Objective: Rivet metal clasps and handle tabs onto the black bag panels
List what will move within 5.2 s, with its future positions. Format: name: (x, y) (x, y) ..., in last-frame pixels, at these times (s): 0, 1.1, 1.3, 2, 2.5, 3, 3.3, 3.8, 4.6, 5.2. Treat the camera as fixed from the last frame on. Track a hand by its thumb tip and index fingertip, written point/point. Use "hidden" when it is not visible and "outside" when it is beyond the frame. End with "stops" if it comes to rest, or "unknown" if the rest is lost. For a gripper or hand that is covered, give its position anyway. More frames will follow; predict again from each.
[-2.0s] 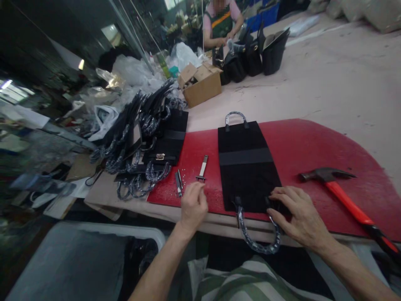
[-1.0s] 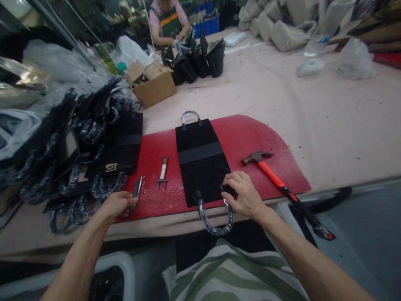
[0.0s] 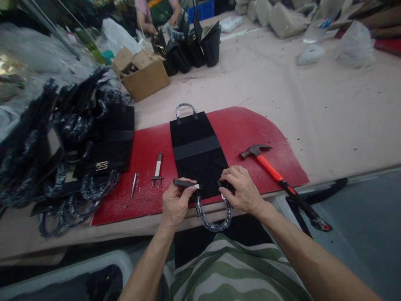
orange-handled claw hammer: (278, 177) (278, 177) (278, 177) (278, 177) (278, 177) (278, 177) (278, 177) (280, 178) (276, 193) (270, 210)
flat dark metal punch: (186, 184) (193, 186) (189, 184) (187, 188) (190, 184) (194, 183) (195, 183) (198, 183) (199, 188) (203, 188)
left hand: (193, 185)/(191, 182) (198, 187)/(199, 184) (193, 185)/(195, 182) (195, 190)/(194, 187) (195, 186)/(197, 183) (198, 186)/(201, 183) (198, 186)/(202, 184) (201, 186)/(204, 184) (202, 188)/(205, 186) (204, 189)/(207, 186)
right hand: (221, 188)/(222, 183) (222, 188)/(221, 184) (222, 188)/(222, 184) (222, 188)/(222, 184) (221, 188)/(222, 183) (221, 188)/(222, 183) (222, 188)/(222, 183) (265, 173)/(265, 169) (265, 184)/(266, 186) (260, 199)/(268, 210)

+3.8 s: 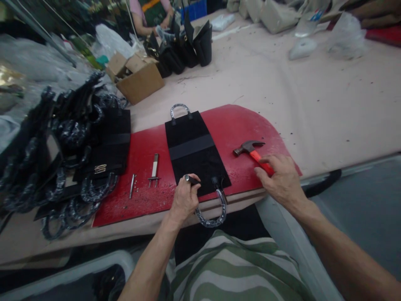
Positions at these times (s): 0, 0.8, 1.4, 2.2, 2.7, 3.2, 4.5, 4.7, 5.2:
orange-handled claw hammer: (271, 172) (267, 186) (253, 198) (259, 177) (254, 179) (241, 176) (241, 178) (242, 179) (285, 179)
flat dark metal punch: (191, 181) (193, 183) (198, 182) (198, 182) (193, 187) (191, 188) (196, 181) (197, 180) (203, 178)
left hand: (196, 183)/(199, 182) (196, 186)/(200, 183) (199, 186)/(202, 183) (198, 186)/(201, 183) (200, 188)/(200, 183) (197, 187)/(198, 182) (201, 182)/(203, 178) stops
right hand: (257, 168)/(257, 164) (257, 179)/(258, 181) (244, 191)/(254, 202) (247, 171)/(256, 182) (237, 170)/(244, 176) (224, 175)/(234, 173) (224, 175)/(234, 173) (226, 173)/(235, 173) (258, 169)/(263, 179)

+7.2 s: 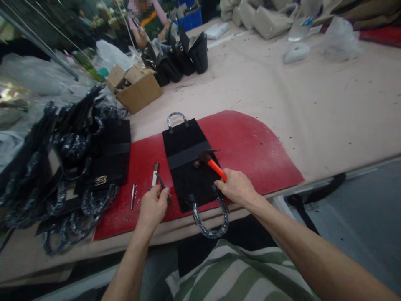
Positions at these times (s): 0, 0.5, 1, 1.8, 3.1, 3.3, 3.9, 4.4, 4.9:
orange-handled claw hammer: (231, 184) (232, 183) (233, 182) (232, 180) (231, 185) (233, 181) (261, 190) (258, 190) (262, 185)
flat dark metal punch: (162, 183) (164, 182) (149, 185) (144, 189) stops
thin round metal punch: (133, 196) (133, 196) (133, 196) (133, 190) (194, 189) (198, 190) stops
left hand: (168, 188)/(168, 195) (170, 186)/(171, 189) (152, 191)/(152, 195) (137, 191)/(132, 196) (196, 189)/(198, 188) (199, 192)/(202, 190) stops
right hand: (218, 180)/(223, 180) (219, 180)/(224, 180) (218, 178)/(224, 179) (218, 179)/(224, 178) (218, 180)/(223, 180) (220, 174)/(226, 182) (240, 194)/(252, 206) (243, 189)/(250, 198) (233, 209)/(218, 192)

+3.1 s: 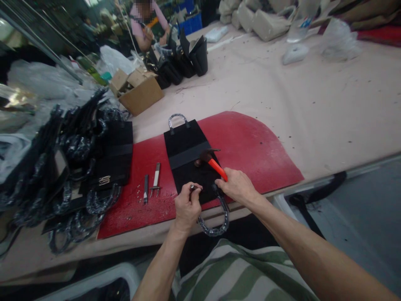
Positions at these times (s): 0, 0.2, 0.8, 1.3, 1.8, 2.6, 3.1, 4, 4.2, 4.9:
black bag panel with handles: (193, 161) (192, 160) (188, 166) (188, 166) (190, 165) (210, 152) (207, 171) (201, 166) (202, 148) (192, 166)
orange-handled claw hammer: (231, 184) (233, 180) (258, 186) (257, 189) (262, 184) stops
thin round metal punch: (195, 188) (198, 190) (198, 192) (198, 192) (199, 191) (155, 197) (168, 196) (170, 195) (168, 196) (168, 193)
left hand: (197, 188)/(199, 187) (200, 191)/(203, 189) (200, 191)/(204, 190) (200, 192)/(205, 190) (201, 190)/(204, 189) (155, 193)/(158, 193) (169, 194)/(171, 193) (171, 194)/(171, 193) (170, 195)/(172, 195) (170, 190)/(173, 188)
right hand: (218, 179)/(224, 179) (221, 174)/(226, 181) (238, 190)/(250, 201) (243, 187)/(250, 196) (233, 207)/(218, 191) (260, 181)/(249, 188) (246, 216)/(235, 214) (240, 209)/(232, 202) (235, 200)/(227, 190) (220, 217)/(205, 200)

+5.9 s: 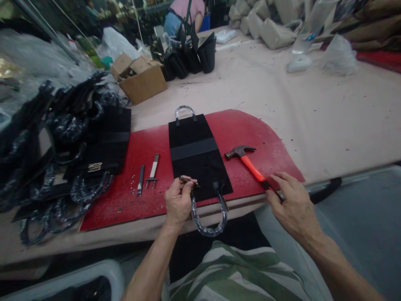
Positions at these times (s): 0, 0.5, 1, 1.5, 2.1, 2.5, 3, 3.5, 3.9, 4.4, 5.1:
orange-handled claw hammer: (262, 180) (260, 177) (260, 178) (260, 178) (260, 178) (260, 178) (259, 181) (258, 188) (277, 177) (258, 194) (232, 174)
flat dark metal punch: (140, 180) (140, 180) (141, 172) (133, 174) (185, 176) (186, 180) (191, 185) (194, 184) (196, 181) (197, 181) (195, 187)
thin round metal punch: (189, 181) (167, 172) (166, 179) stops
left hand: (190, 181)/(190, 180) (168, 175)/(169, 173) (141, 176)/(136, 179) (141, 173)/(137, 176) (192, 179)/(188, 176) (191, 183)/(188, 179) (195, 188)/(196, 183) (197, 188)/(199, 183) (197, 187)/(201, 184) (198, 187)/(202, 184) (200, 190)/(202, 184)
right hand: (269, 189)/(267, 176) (261, 190)/(264, 180) (262, 188)/(265, 180) (262, 187)/(265, 184) (262, 188)/(264, 183) (262, 188)/(265, 183) (264, 188)/(267, 190) (251, 186)/(251, 190) (259, 172)/(266, 187) (261, 186)/(268, 199) (222, 174)/(226, 178)

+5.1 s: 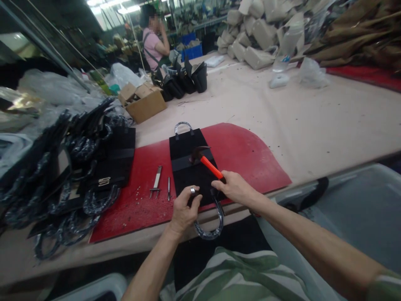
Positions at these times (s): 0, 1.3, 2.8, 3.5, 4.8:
black bag panel with handles: (195, 166) (193, 167) (192, 166) (194, 167) (199, 190)
orange-handled claw hammer: (225, 180) (223, 182) (254, 186) (249, 174) (249, 174)
flat dark metal punch: (193, 193) (194, 190) (199, 189) (204, 199) (138, 199)
left hand: (198, 196)/(199, 191) (199, 193)/(201, 190) (201, 193)/(203, 190) (204, 197)/(206, 195) (196, 210)/(193, 205)
right hand: (216, 180)/(220, 184) (218, 183)/(219, 183) (241, 186)/(251, 195) (209, 207)/(206, 183) unknown

